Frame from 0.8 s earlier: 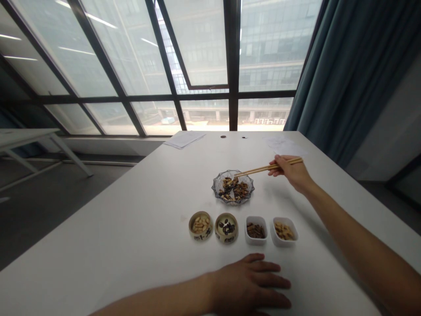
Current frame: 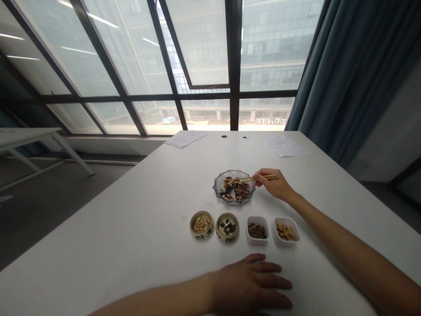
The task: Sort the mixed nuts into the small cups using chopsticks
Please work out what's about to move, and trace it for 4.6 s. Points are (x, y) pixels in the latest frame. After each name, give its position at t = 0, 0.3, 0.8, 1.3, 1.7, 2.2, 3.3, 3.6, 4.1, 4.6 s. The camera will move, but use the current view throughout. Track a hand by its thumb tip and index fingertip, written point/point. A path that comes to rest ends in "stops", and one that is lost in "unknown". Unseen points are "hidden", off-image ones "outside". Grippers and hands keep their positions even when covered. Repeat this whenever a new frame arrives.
pair of wooden chopsticks: (256, 178) (254, 180) (260, 174) (328, 157) (346, 191) (332, 199) (280, 170) (263, 176) (258, 181) (256, 182)
pale cashew nut: hidden hidden (230, 179) (260, 174) (292, 228) (288, 227) hidden hidden hidden hidden
right hand: (252, 175)/(253, 180) (251, 177)/(251, 183) (262, 164)/(260, 172) (335, 141)/(325, 151) (345, 173)/(340, 186) (329, 195)/(328, 204) (278, 160)/(276, 168) (260, 172)/(259, 177) (256, 178)/(255, 183) (254, 180)/(254, 186)

